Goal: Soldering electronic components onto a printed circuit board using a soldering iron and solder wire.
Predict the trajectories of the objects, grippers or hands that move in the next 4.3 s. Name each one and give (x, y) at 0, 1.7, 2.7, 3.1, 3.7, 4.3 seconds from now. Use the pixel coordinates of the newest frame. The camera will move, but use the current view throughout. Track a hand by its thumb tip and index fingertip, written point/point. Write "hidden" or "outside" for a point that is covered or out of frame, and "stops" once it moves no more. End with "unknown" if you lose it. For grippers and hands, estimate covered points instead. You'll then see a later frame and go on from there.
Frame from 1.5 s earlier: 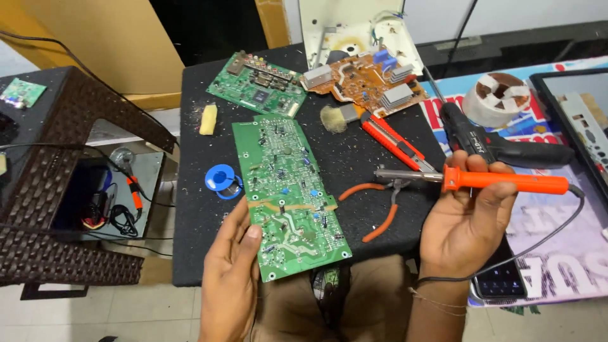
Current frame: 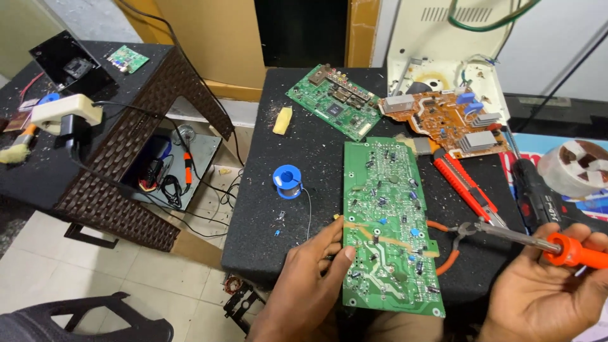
orange soldering iron: (568, 251) (543, 240) (555, 242) (552, 238) (558, 240) (566, 241)
green circuit board with ports: (336, 101) (336, 101) (336, 102) (334, 101) (314, 101) (311, 102)
small yellow sponge piece: (282, 121) (282, 121) (282, 121) (293, 125) stops
left hand: (350, 247)/(343, 215) (272, 88)/(270, 80) (299, 84)/(289, 93) (297, 84)/(282, 87) (279, 92)/(280, 93) (411, 56)/(410, 59)
right hand: (604, 273)/(602, 245) (574, 267)/(570, 245) (594, 259)/(594, 240) (593, 254)/(592, 235) outside/(597, 235) outside/(599, 238)

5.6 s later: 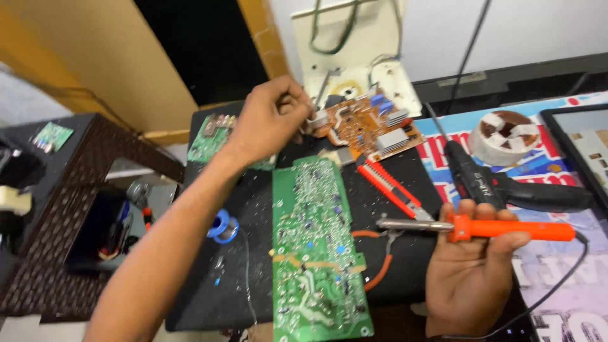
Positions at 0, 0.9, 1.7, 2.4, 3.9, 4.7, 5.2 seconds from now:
orange soldering iron: (477, 228) (462, 218) (383, 214) (368, 221) (348, 229) (321, 224) (312, 224)
left hand: (307, 111)/(307, 113) (296, 200)/(296, 206) (290, 214)/(284, 224) (273, 225)/(268, 241) (267, 223)/(271, 240) (265, 221)/(252, 227) (266, 220)/(249, 221)
right hand: (520, 239)/(504, 217) (501, 231)/(495, 209) (402, 215)/(413, 192) (379, 225)/(397, 200) (351, 237)/(377, 205) (317, 222)/(341, 203) (305, 220)/(331, 201)

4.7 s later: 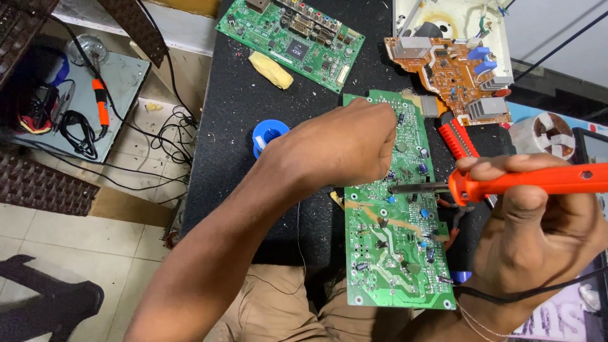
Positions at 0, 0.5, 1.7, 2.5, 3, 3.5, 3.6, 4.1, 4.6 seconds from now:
right hand: (529, 187)/(518, 166) (526, 181)/(516, 161) (523, 176)/(516, 157) (517, 184)/(510, 162) (514, 188)/(508, 166) (514, 186)/(510, 164) (515, 184)/(512, 162) (521, 173)/(514, 157) (526, 172)/(517, 157)

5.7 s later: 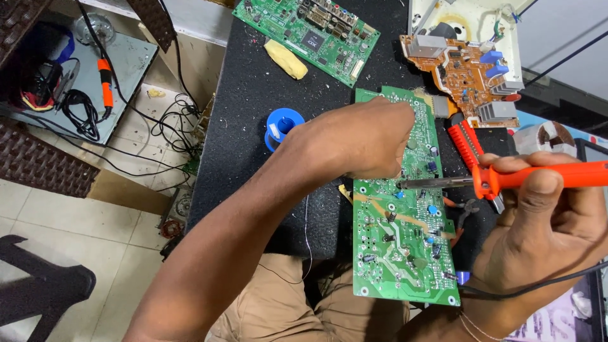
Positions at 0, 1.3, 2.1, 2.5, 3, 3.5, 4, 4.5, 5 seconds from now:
orange soldering iron: (507, 180) (513, 188) (510, 190) (510, 191) (509, 193) stops
left hand: (376, 154)/(373, 148) (381, 159)/(383, 145) (378, 160)/(383, 143) (380, 157)/(378, 151) (378, 155)/(377, 154) (386, 162)/(389, 153) (396, 183)/(400, 148) (394, 180)/(397, 151) (392, 178)/(394, 153)
right hand: (551, 173)/(536, 162) (571, 190)/(545, 172) (568, 194)/(546, 175) (569, 196)/(547, 177) (568, 200)/(547, 180) (569, 204)/(548, 182) stops

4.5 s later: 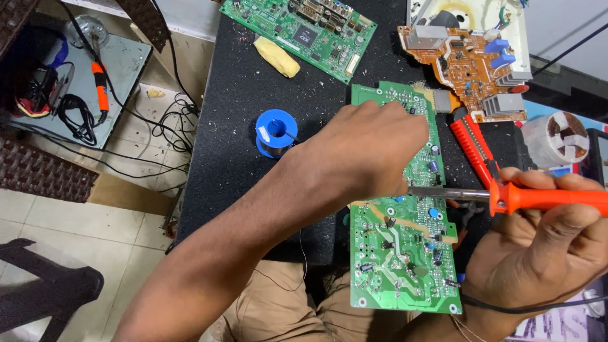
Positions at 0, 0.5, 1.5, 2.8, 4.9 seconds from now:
orange soldering iron: (520, 199) (520, 200) (528, 203) (566, 239) outside
left hand: (394, 184)/(397, 152) (393, 181)/(394, 154) (373, 160)/(377, 160) (384, 169)/(378, 179) (301, 301)/(298, 304)
right hand: (589, 212)/(565, 183) (586, 212)/(567, 183) (600, 221)/(574, 190) outside outside

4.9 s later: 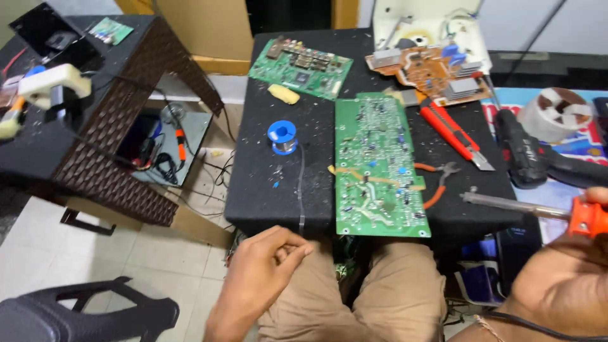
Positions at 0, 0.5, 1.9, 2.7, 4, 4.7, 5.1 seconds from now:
orange soldering iron: (584, 218) (533, 180) (460, 148) (454, 149) (444, 147) stops
strand of solder wire: (301, 195) (306, 160) (337, 152) (340, 149) stops
left hand: (305, 246)/(304, 250) (314, 156)/(322, 151) (334, 154)/(339, 148) (334, 155)/(337, 150) stops
right hand: outside (590, 190)/(585, 168) (483, 140)/(496, 129) (472, 143)/(487, 129) (463, 141)/(479, 128) stops

